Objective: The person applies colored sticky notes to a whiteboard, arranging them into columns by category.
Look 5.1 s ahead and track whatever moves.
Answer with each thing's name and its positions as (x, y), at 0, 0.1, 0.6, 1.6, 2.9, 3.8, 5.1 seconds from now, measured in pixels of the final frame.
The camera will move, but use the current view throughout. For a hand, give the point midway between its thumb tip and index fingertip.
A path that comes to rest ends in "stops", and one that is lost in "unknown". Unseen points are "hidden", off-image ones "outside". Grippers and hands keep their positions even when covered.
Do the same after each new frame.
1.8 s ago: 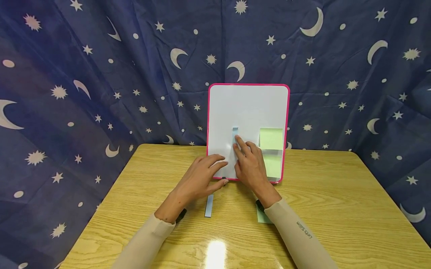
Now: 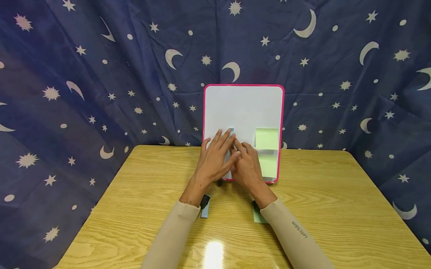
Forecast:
right hand: (231, 151) (231, 152) (231, 151) (230, 152) (230, 153) (231, 158) (222, 178)

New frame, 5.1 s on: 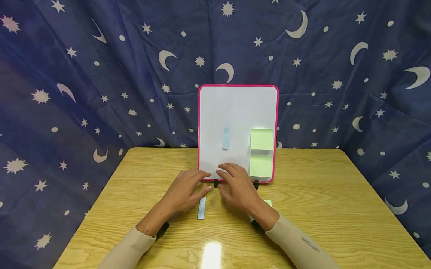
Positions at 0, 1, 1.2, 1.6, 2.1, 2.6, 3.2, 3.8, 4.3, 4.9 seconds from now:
left hand: (210, 181) (203, 200) (202, 203) (201, 208) (200, 208) (201, 209) (201, 209) (200, 207) stops
right hand: (217, 178) (211, 193) (209, 196) (207, 203) (204, 209) (202, 212) stops

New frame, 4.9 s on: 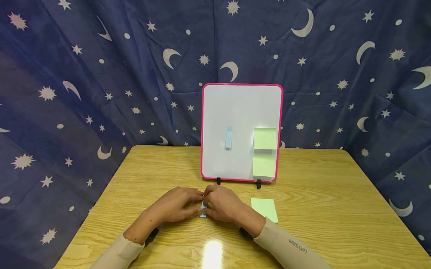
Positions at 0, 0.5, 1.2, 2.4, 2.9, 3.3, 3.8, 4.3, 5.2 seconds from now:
left hand: (203, 204) (202, 204) (200, 205) (201, 216) stops
right hand: (203, 209) (204, 209) (205, 206) (206, 201) (206, 200) (208, 201) (207, 199) (206, 198) (205, 194)

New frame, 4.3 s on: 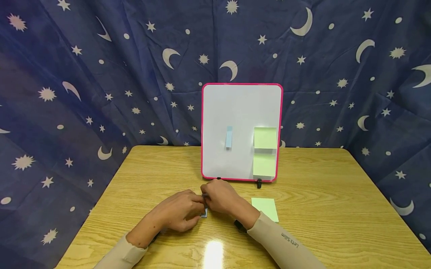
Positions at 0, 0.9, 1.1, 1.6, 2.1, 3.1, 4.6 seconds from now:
narrow light blue sticky note: hidden hidden hidden (207, 191) (207, 184) (212, 178) (223, 164)
right hand: (206, 198) (206, 194) (205, 193) (207, 191) (208, 185) (215, 180) (225, 166)

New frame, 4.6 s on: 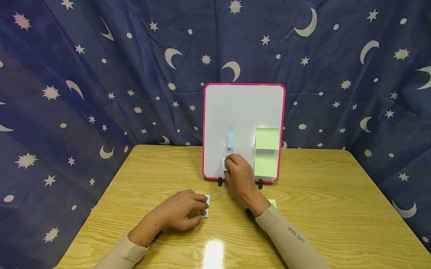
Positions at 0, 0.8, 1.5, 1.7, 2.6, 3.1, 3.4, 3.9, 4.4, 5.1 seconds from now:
left hand: (204, 216) (204, 215) (204, 215) (204, 215) (204, 215) (203, 215) (203, 215) (203, 215) (203, 215) (210, 195)

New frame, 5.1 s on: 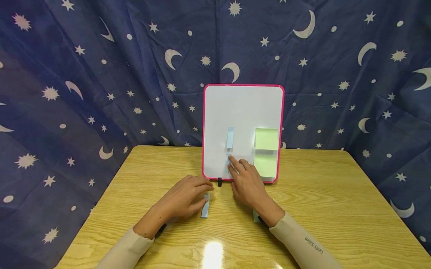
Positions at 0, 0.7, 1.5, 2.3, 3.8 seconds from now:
left hand: (210, 195) (220, 173) (226, 168) (227, 167) unknown

